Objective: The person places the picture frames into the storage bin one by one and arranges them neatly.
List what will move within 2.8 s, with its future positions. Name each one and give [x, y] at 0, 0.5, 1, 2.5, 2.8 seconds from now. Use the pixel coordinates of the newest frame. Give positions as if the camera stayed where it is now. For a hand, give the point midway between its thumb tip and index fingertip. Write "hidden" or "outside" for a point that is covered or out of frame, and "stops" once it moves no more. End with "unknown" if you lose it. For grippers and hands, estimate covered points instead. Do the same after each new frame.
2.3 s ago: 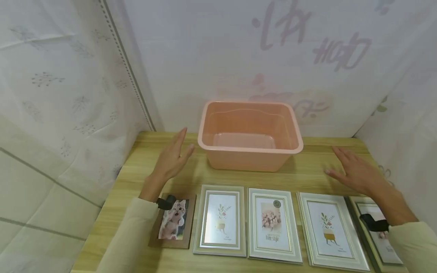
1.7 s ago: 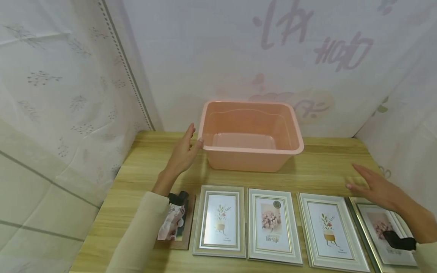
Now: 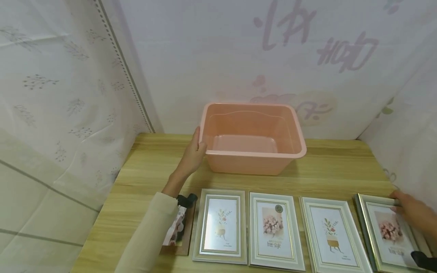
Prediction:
gold picture frame with blue sides and pink flower photo: [393, 235] [389, 211] [384, 179] [335, 107] hidden

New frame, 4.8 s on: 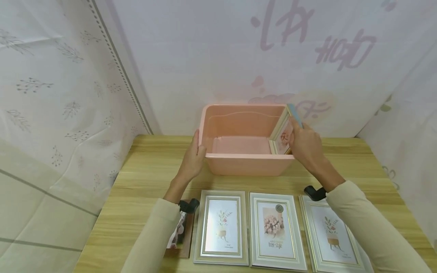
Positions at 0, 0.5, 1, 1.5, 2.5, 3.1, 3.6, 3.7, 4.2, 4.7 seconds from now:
white picture frame with potted plant print: [332, 234] [332, 234] [332, 234] [332, 234] [334, 235] [339, 226] [341, 218] [341, 215] [339, 200] [333, 180]
right hand: [289, 123] [291, 126] [311, 148] [318, 181] [327, 205] [334, 191] [346, 191] [346, 188] [349, 172] [356, 158]

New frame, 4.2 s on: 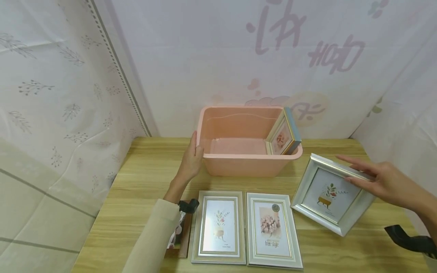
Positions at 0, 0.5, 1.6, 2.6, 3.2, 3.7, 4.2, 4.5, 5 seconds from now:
white picture frame with potted plant print: [330, 196] [324, 176] [310, 141] [290, 116] [284, 118] [278, 125] [275, 130] [272, 132] [269, 134]
right hand: [341, 170] [347, 156] [343, 124] [319, 91] [298, 99] [284, 109] [280, 120] [278, 125] [273, 130]

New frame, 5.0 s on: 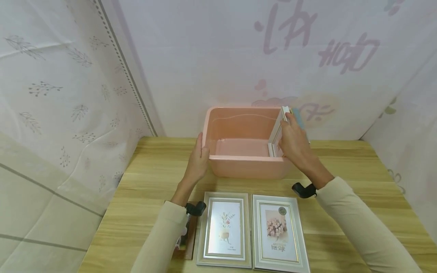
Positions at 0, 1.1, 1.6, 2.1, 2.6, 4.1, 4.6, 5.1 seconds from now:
right hand: [281, 131] [275, 127] [279, 130] [282, 127] [286, 136] [270, 191] [270, 201] [269, 202]

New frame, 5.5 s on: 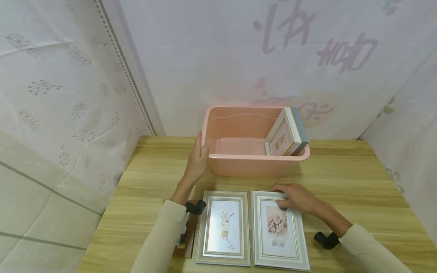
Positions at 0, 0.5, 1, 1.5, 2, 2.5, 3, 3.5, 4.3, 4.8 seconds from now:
white picture frame with pink flower photo and round sticker: [279, 228] [280, 227] [281, 222] [281, 218] [282, 208] [287, 187] [302, 160] [305, 136] [302, 107] [299, 112]
right hand: [269, 200] [272, 195] [274, 193] [273, 189] [277, 183] [291, 163] [311, 134] [323, 108] [326, 79] [319, 84]

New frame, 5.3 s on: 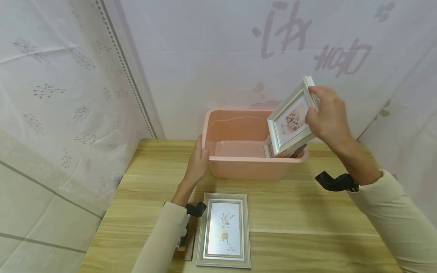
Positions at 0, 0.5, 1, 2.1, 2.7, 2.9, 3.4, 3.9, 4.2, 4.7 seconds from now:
white picture frame with pink flower photo and round sticker: [292, 121] [286, 124] [282, 128] [271, 137] [268, 139] [268, 139] [269, 139] stops
right hand: [309, 97] [299, 102] [292, 107] [278, 123] [272, 131] [270, 131] [270, 127] [267, 131] [262, 137] [250, 153]

